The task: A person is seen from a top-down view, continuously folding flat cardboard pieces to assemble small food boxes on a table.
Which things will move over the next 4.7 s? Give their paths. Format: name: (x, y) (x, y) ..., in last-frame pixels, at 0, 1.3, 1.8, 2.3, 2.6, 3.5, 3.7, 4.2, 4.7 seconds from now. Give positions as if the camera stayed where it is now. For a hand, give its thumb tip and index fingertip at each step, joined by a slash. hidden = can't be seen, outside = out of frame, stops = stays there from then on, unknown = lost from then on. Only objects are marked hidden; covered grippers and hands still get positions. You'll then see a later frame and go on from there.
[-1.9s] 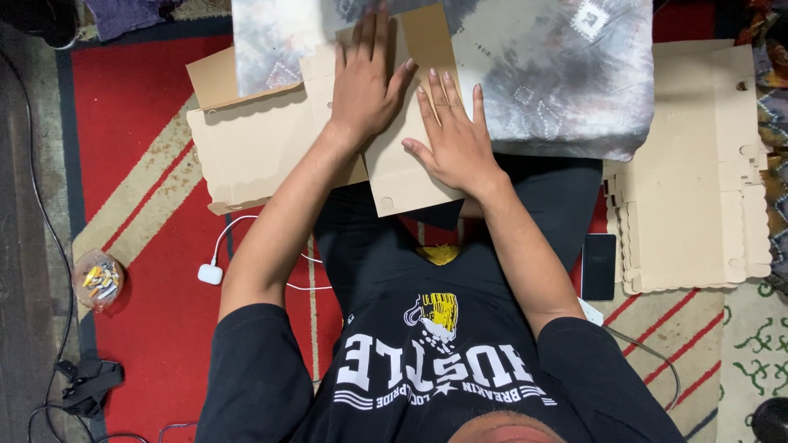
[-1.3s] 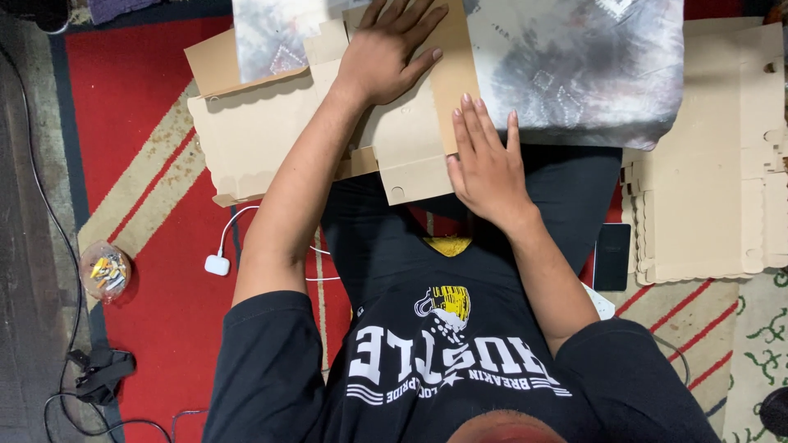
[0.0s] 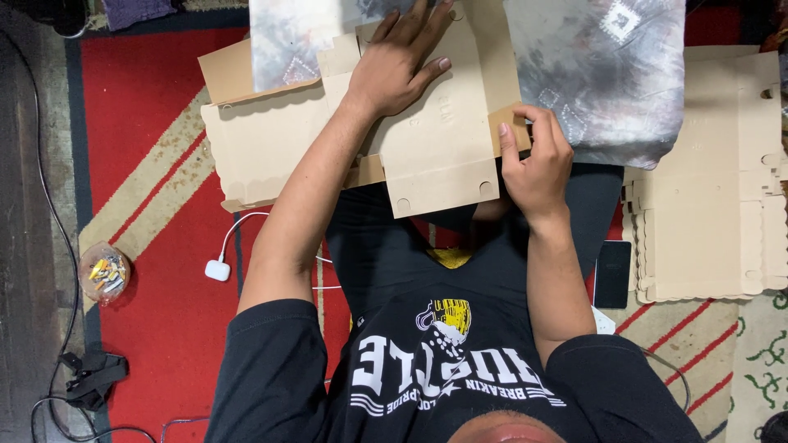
left hand: (448, 59)/(449, 3) (440, 53)/outside (444, 52)/(440, 2) (441, 58)/(457, 38) stops
right hand: (508, 124)/(516, 113) (481, 144)/(496, 170) (477, 193)/(446, 153) (449, 179)/(463, 137) (451, 130)/(464, 92) (452, 130)/(467, 87) (458, 168)/(472, 126) (456, 157)/(472, 117) (453, 79)/(461, 37)

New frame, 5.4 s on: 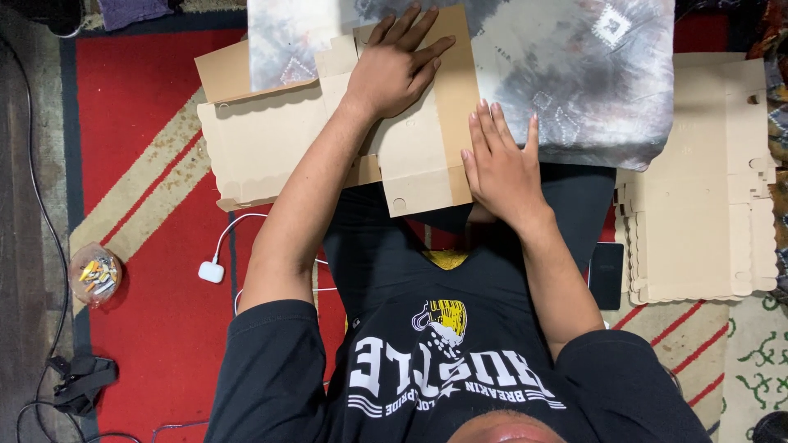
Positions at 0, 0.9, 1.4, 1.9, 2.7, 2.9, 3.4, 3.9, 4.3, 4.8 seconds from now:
right hand: (464, 152)/(471, 115) (448, 141)/(467, 98) (450, 92)/(461, 49) (458, 128)/(466, 88) (457, 161)/(472, 121) (452, 130)/(465, 88) (455, 101)/(458, 59) (468, 166)/(471, 128) (469, 166)/(473, 135) (452, 99)/(460, 56)

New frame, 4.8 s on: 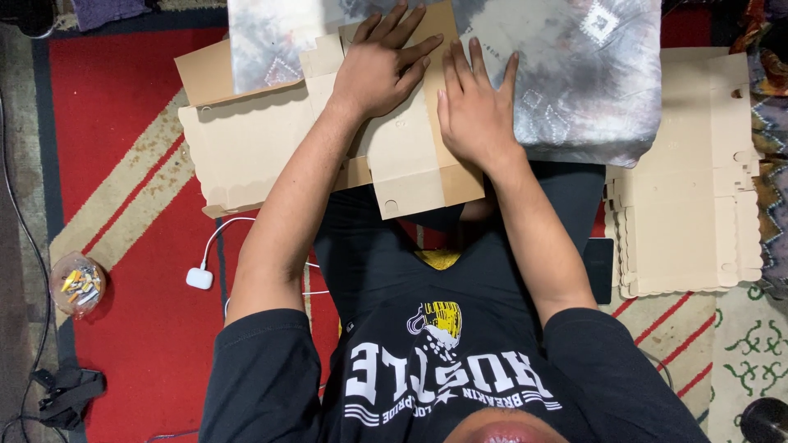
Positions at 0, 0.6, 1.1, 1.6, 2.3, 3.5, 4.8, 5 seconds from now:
right hand: (439, 94)/(447, 50) (444, 123)/(451, 80) (455, 169)/(463, 137) (441, 103)/(449, 65) (443, 97)/(450, 60) (447, 128)/(457, 98) (460, 150)/(465, 121) (466, 167)/(469, 139)

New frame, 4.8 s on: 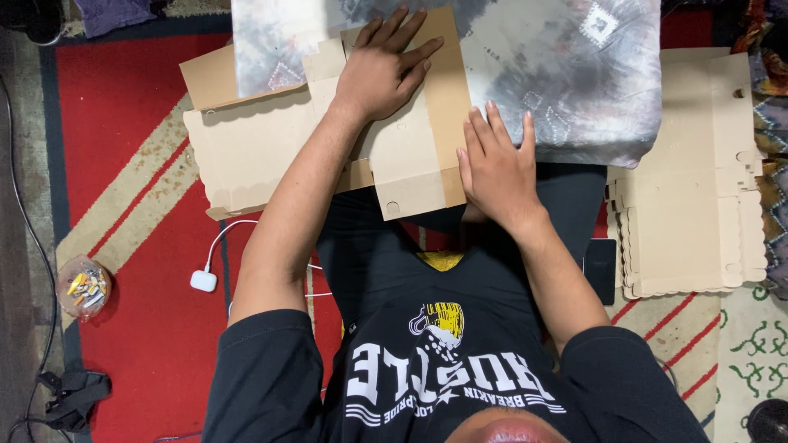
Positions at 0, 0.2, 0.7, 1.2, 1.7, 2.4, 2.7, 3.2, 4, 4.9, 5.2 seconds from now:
left hand: (427, 62)/(441, 40) (426, 61)/(441, 40) (426, 62)/(440, 39) (429, 64)/(444, 42) (431, 64)/(446, 43) (429, 63)/(443, 41) (430, 64)/(443, 41) (429, 63)/(443, 40) (427, 63)/(442, 41) (421, 59)/(427, 24) (421, 57)/(426, 24)
right hand: (461, 150)/(465, 121) (466, 166)/(469, 139) (458, 150)/(472, 115) (449, 92)/(464, 53) (451, 57)/(459, 20) (456, 69)/(457, 14) (461, 97)/(463, 48) (480, 158)/(475, 127) (470, 142)/(471, 109) (451, 78)/(446, 37) (453, 78)/(444, 42)

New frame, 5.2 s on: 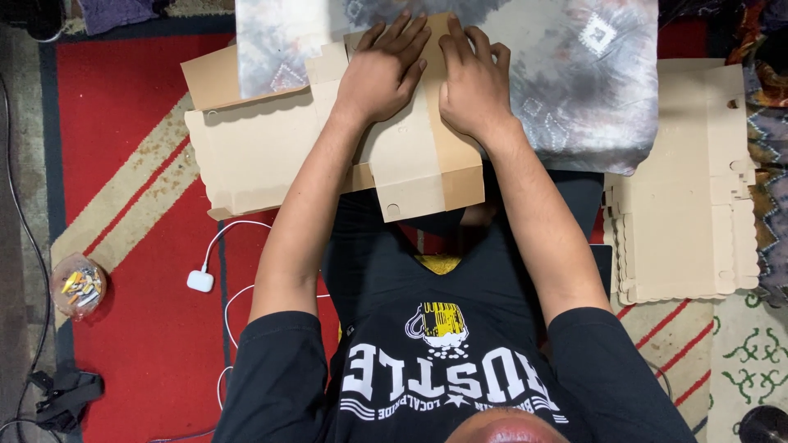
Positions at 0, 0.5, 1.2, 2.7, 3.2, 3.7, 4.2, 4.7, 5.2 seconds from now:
right hand: (453, 82)/(445, 46) (451, 77)/(443, 39) (449, 72)/(442, 48) (460, 149)/(462, 127) (441, 85)/(448, 48) (438, 103)/(452, 57) (462, 177)/(471, 138) (442, 121)/(457, 78) (451, 70)/(447, 22)

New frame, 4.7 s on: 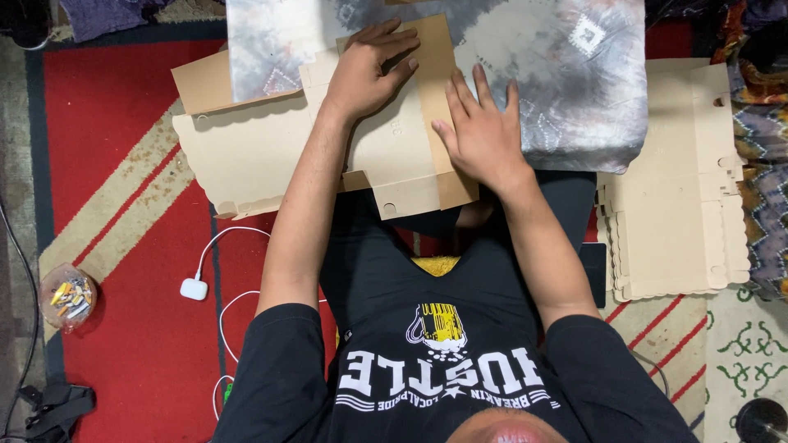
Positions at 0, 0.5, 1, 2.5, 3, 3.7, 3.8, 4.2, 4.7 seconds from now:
right hand: (434, 122)/(448, 80) (441, 73)/(437, 25) (452, 86)/(442, 44) (449, 114)/(452, 86) (442, 67)/(450, 55) (443, 110)/(455, 94) (444, 120)/(454, 98) (459, 160)/(461, 135) (452, 170)/(462, 137)

